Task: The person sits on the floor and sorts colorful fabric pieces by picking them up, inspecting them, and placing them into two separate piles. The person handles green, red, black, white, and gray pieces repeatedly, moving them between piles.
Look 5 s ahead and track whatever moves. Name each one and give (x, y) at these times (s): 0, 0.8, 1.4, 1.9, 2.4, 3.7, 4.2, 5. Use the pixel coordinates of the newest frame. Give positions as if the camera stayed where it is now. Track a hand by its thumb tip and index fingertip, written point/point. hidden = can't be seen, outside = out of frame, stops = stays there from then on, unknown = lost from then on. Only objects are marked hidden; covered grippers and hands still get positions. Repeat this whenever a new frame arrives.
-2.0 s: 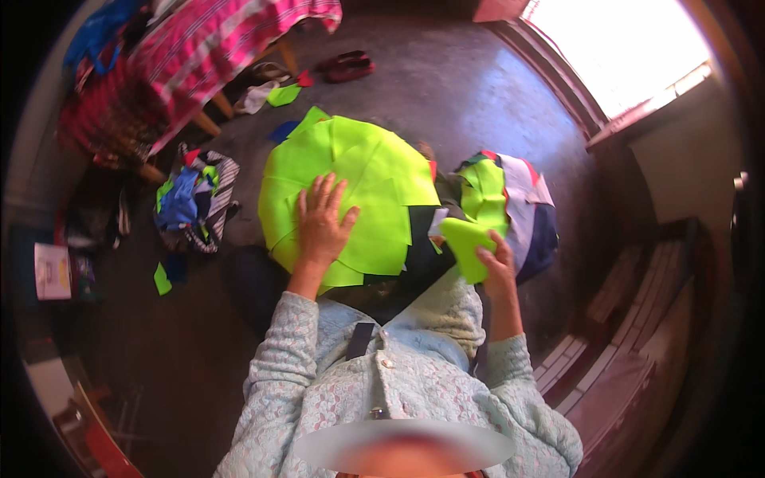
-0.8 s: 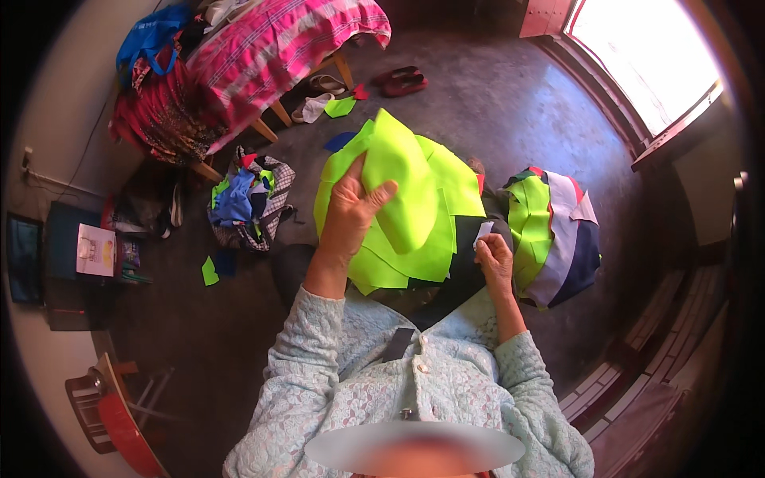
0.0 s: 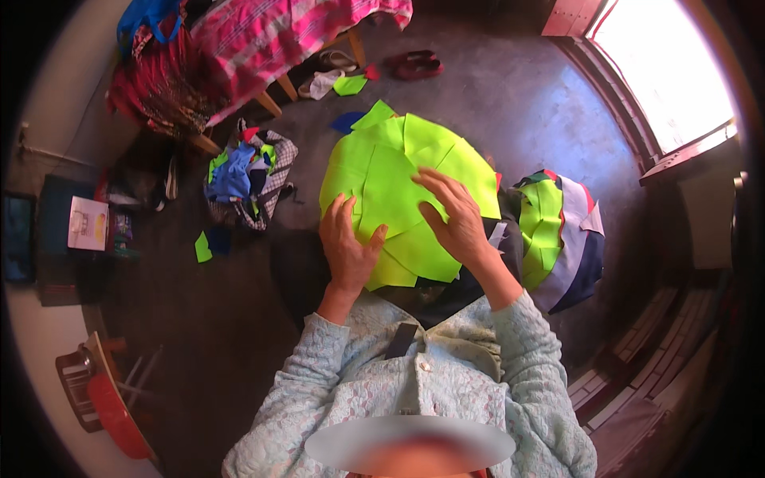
gray triangular fabric piece: (592, 220) (592, 220) (592, 220) (592, 220) (592, 220) (597, 215) (632, 201) (444, 150)
left hand: (388, 228)/(357, 201) (368, 234)/(352, 222) (396, 233)/(382, 213) (384, 234)/(374, 217) (399, 206)/(388, 175) (411, 201)/(403, 169) (419, 200)/(411, 168) (418, 201)/(406, 171)
right hand: (421, 208)/(419, 179) (385, 212)/(380, 178) (382, 220)/(371, 187) (408, 203)/(403, 164) (469, 269)/(485, 243) (601, 227)/(602, 223) (641, 207)/(638, 196) (417, 189)/(411, 167)

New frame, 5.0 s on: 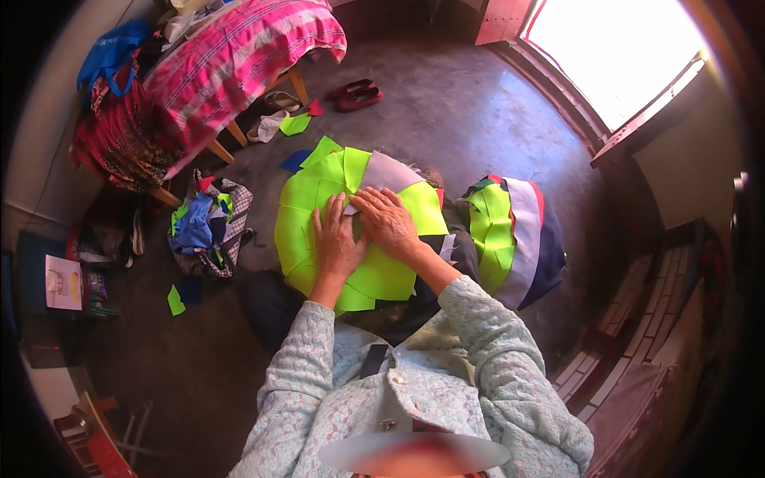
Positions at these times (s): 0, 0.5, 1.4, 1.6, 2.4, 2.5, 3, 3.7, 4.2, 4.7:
long light gray fabric strip: (526, 237) (526, 237) (526, 237) (526, 237) (524, 237) (523, 238) (530, 233) (528, 237) (514, 240) (489, 245)
left hand: (366, 228)/(350, 201) (360, 231)/(354, 213) (356, 229)/(351, 213) (354, 228)/(350, 214) (351, 229)/(348, 213) (351, 228)/(348, 213) (353, 228)/(350, 212) (354, 228)/(351, 212) (357, 228)/(349, 208) (454, 272)/(457, 256)
right hand: (363, 217)/(355, 196) (362, 214)/(366, 184) (368, 207)/(370, 179) (431, 215)/(437, 191) (518, 268)/(535, 264) (519, 267)/(533, 265) (545, 255)/(548, 253) (539, 272)/(544, 253) (512, 267)/(522, 239) (468, 283)/(485, 243)

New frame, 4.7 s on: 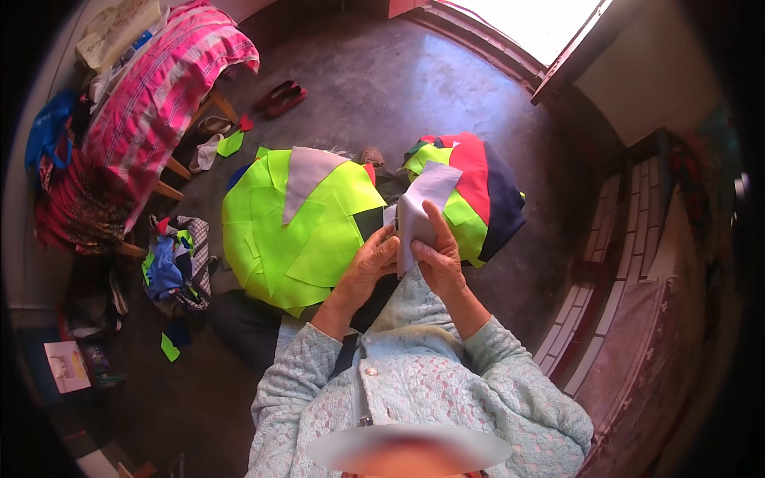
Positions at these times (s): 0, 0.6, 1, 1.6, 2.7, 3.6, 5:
long light gray fabric strip: (422, 206) (410, 228) (411, 255) (354, 228) (280, 179) stops
wide black fabric piece: (504, 201) (504, 201) (504, 201) (504, 201) (504, 201) (504, 201) (524, 212)
left hand: (394, 241)/(399, 225) (400, 272)/(397, 263) (384, 322)/(379, 307) (288, 263)/(276, 249) (267, 209)/(245, 194) (259, 214)/(239, 197) (259, 215)/(239, 198)
right hand: (414, 249)/(423, 204) (430, 228)/(430, 204) (425, 195)/(435, 178) (443, 173)/(465, 148) (323, 190)/(324, 156) (423, 182)/(426, 161) (546, 194)/(541, 192)

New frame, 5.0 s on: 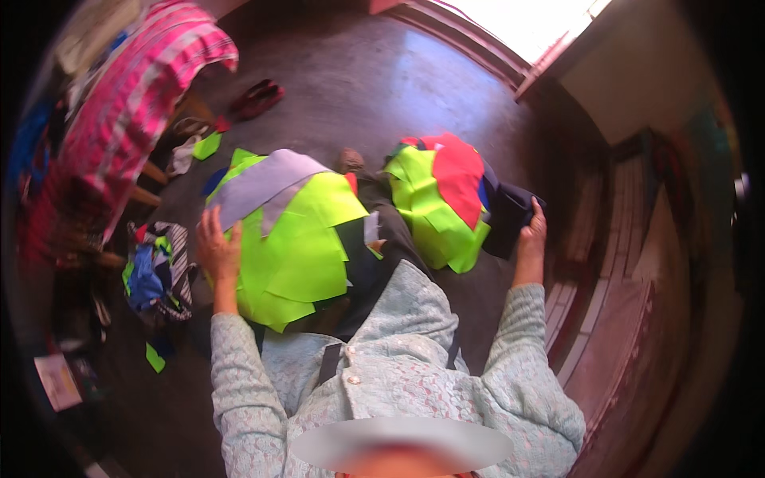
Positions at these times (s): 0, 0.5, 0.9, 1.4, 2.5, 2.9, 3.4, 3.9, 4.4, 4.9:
wide black fabric piece: (508, 215) (365, 105) (275, 251) (283, 249) (266, 240) (293, 225) stops
tapered black fabric piece: hidden (493, 202) (493, 202) (493, 202) (493, 202) (493, 202) (493, 202) (495, 189) (493, 186) (519, 175)
left hand: (237, 223)/(217, 206) (214, 238)/(208, 225) (191, 264)/(209, 247) (258, 267)/(208, 243) (233, 262)/(207, 248) (255, 253)/(231, 232) (252, 253)/(229, 232) stops
right hand: (531, 197)/(526, 195) (366, 187)/(336, 167) (284, 296)/(261, 267) (328, 211)/(331, 186) (304, 227)/(298, 191) (291, 238)/(287, 201) (413, 196)/(416, 174) (494, 204)/(508, 194) (495, 204)/(500, 201) (547, 171)/(548, 173)

